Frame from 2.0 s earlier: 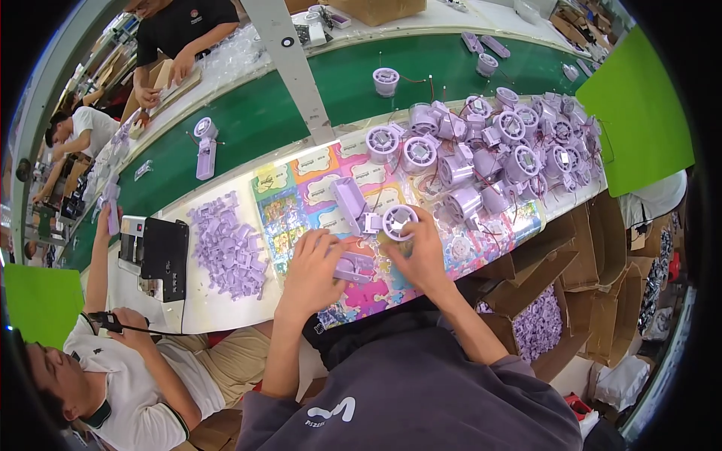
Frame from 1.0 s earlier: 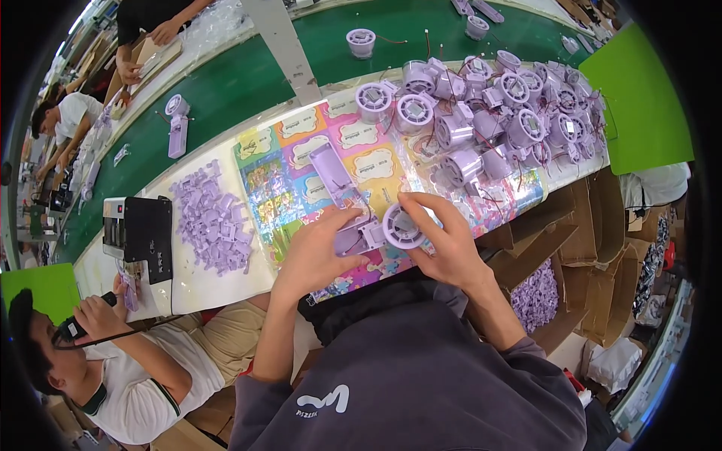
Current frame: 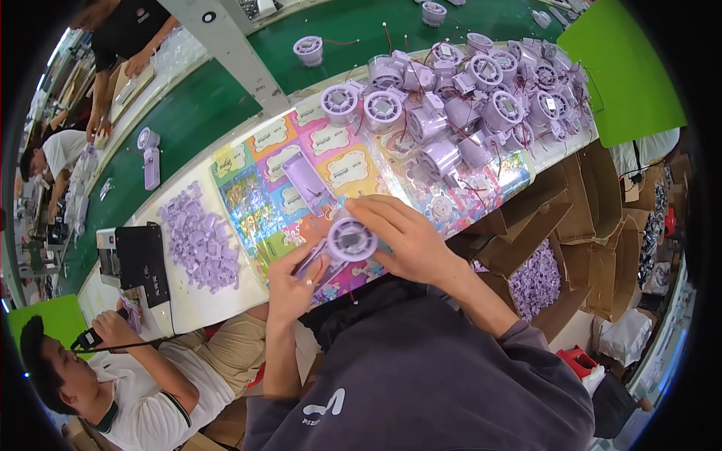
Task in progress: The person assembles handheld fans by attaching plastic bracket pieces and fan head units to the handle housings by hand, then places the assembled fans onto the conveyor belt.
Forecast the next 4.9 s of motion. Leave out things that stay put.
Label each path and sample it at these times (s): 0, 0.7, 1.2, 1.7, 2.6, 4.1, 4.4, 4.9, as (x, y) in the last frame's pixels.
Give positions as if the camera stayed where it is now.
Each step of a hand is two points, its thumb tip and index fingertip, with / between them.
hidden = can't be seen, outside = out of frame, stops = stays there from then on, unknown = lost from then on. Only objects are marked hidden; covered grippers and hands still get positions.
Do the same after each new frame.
purple round fan head: (352, 238) (198, 95) (167, 112) stops
purple fan handle housing: (315, 263) (203, 132) (177, 141) stops
purple round fan head: (308, 50) (308, 50) (308, 50) (268, 44) (256, 252) (272, 261) (289, 274) (301, 281)
left hand: (323, 258)/(320, 240) (196, 116)/(198, 128) (230, 74)/(218, 62) (282, 78)/(279, 56) (305, 244)/(282, 221) (302, 254)/(287, 231) (324, 278)/(301, 252) (318, 267)/(313, 254)
right hand: (378, 244)/(355, 208) (426, 189)/(424, 158) unknown

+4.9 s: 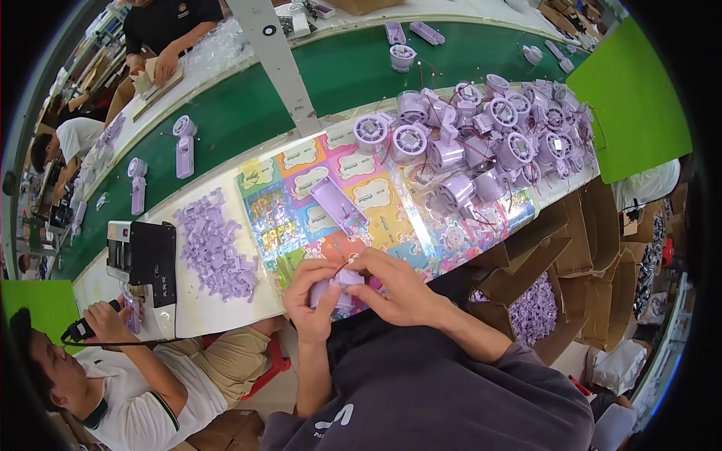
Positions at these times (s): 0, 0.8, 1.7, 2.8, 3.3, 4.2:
purple fan handle housing: (337, 205) (342, 205) (347, 237) (242, 140) (228, 139) (228, 139)
purple round fan head: (331, 293) (390, 246) (399, 228) (242, 106) (233, 108) (215, 114)
left hand: (338, 283)/(334, 271) (337, 242)/(344, 206) (360, 248)/(358, 219) (232, 125)/(230, 132) (272, 74)/(270, 68) (274, 78)/(258, 61)
right hand: (351, 290)/(345, 268) (372, 263)/(395, 222) (409, 242)/(384, 214) (441, 212)/(445, 184) (442, 216)/(446, 190) (444, 218)/(448, 186)

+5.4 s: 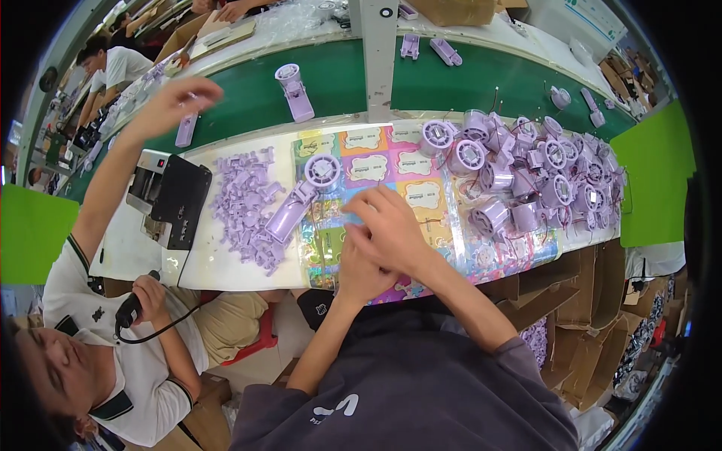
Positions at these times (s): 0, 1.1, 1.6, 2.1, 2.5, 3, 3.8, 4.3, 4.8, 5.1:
purple round fan head: (323, 170) (371, 189) (410, 222) (431, 235) (431, 213) (415, 209) (418, 216) (351, 120) (275, 73) (271, 73)
purple fan handle housing: (289, 215) (289, 215) (289, 215) (300, 204) (307, 196) (356, 223) (358, 228) (315, 166) (276, 104) (273, 100)
left hand: (399, 260)/(392, 234) (346, 212)/(338, 194) (379, 236)/(382, 220) (347, 240)/(329, 193) (309, 214)/(299, 176) (371, 249)/(372, 205) (378, 229)/(381, 207) (329, 154)/(331, 143) (278, 88)/(273, 94) (287, 59)/(269, 46)
right hand: (356, 225)/(351, 207) (364, 206)/(365, 166) (401, 210)/(404, 195) (420, 255)/(416, 208) (416, 235)/(424, 186) (416, 231)/(398, 187) (429, 233)/(404, 194) (418, 206)/(427, 163) (430, 219)/(431, 216) (434, 222)/(436, 218)

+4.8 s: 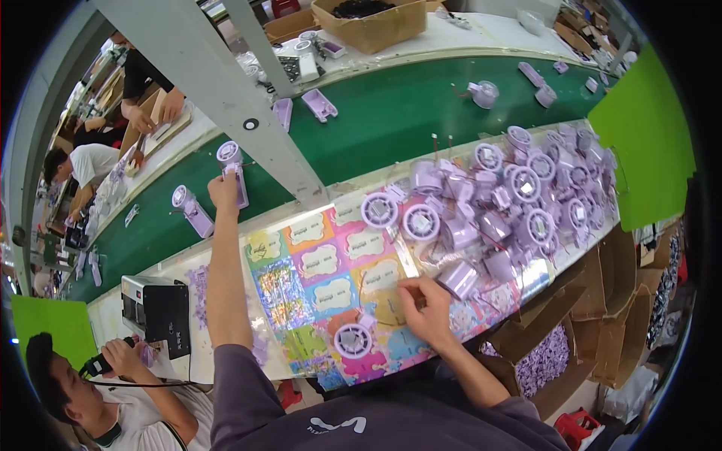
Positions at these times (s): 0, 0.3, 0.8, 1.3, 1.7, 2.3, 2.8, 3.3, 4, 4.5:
purple round fan head: (229, 153) (224, 156) (216, 160) (207, 165) stops
purple fan handle housing: (282, 113) (282, 113) (302, 117) (255, 214) (294, 276) (299, 294) stops
purple fan handle housing: (319, 105) (319, 105) (317, 115) (279, 221) (326, 281) (320, 289) stops
small purple plastic bracket: hidden hidden hidden hidden hidden hidden hidden (314, 312) (368, 316) (374, 321)
left hand: (235, 169)/(234, 174) (231, 142)/(210, 134) (307, 114)/(294, 112) (269, 217)/(258, 218) (306, 280)/(293, 282) (370, 347)/(347, 318) (372, 346)/(350, 317) (376, 347)/(346, 317) (374, 349)/(345, 325) (371, 354)/(348, 329)
right hand: (402, 289)/(402, 286) (407, 292)/(408, 287) (401, 296)/(403, 289) (394, 292)/(399, 289) (360, 346)/(364, 315) (370, 356)/(353, 329) (276, 334)/(270, 327) (316, 330)/(322, 319) (375, 327)/(370, 312) (381, 322)/(379, 304)

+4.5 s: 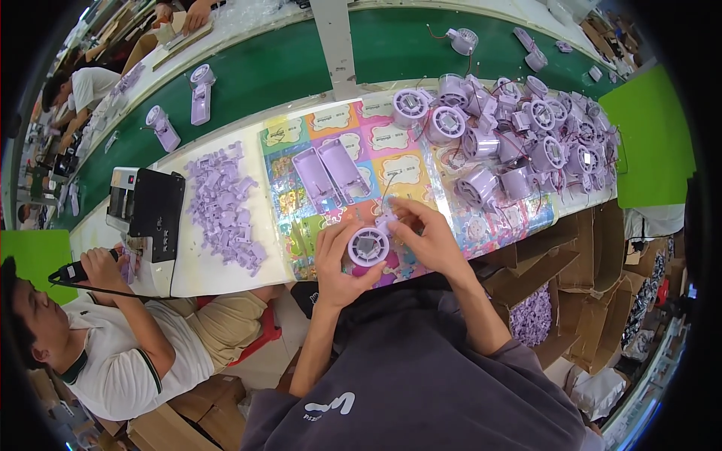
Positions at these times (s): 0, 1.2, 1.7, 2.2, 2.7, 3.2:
purple round fan head: (368, 246) (367, 248) (414, 243) (385, 248) (387, 252) (391, 253)
purple fan handle housing: (314, 177) (314, 177) (303, 203) (328, 250) (339, 252) (340, 248)
small purple plastic bracket: (386, 223) (373, 222) (408, 241) (356, 256) (352, 258) (361, 256)
left hand: (379, 261)/(360, 226) (349, 257)/(341, 217) (303, 217)/(304, 200) (321, 268)/(325, 226) (358, 265)/(350, 229) (362, 257)/(358, 234)
right hand: (393, 224)/(392, 206) (365, 277)/(376, 233) (394, 253)/(417, 211) (386, 263)/(376, 218) (396, 261)/(368, 217) (403, 255)/(369, 213)

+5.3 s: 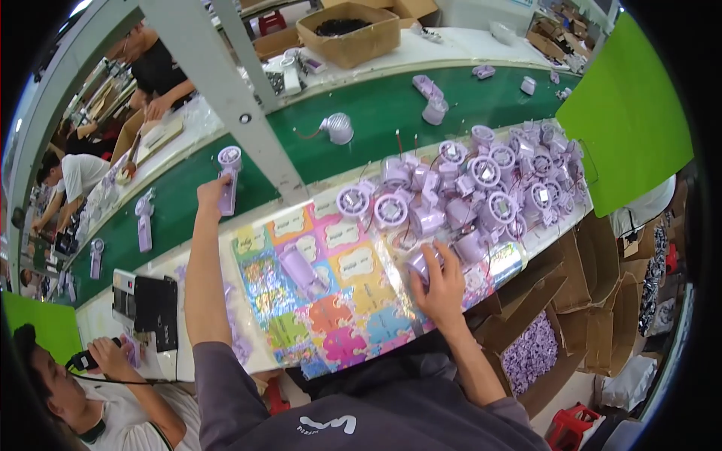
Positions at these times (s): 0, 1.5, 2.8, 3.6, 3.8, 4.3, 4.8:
purple round fan head: (229, 158) (195, 238) stops
purple fan handle housing: (227, 194) (202, 258) stops
purple fan handle housing: (301, 268) (323, 315) (328, 321) (332, 334) (331, 329) (328, 330) (309, 323)
purple round fan head: (425, 262) (384, 292) (371, 304) (380, 305) (379, 307) (372, 302) (337, 287)
small purple plastic bracket: (228, 174) (199, 241) stops
left hand: (228, 174)/(228, 179) (337, 329)/(324, 289) (347, 327)/(341, 298) (347, 325)/(348, 304) (352, 330)/(347, 307) (354, 331)/(340, 301) (328, 316)/(318, 289)
right hand: (417, 272)/(427, 247) (409, 288)/(391, 277) (371, 314)/(380, 281) (383, 319)/(386, 276) (380, 323)/(389, 275) (375, 316)/(378, 270) (344, 298)/(345, 256)

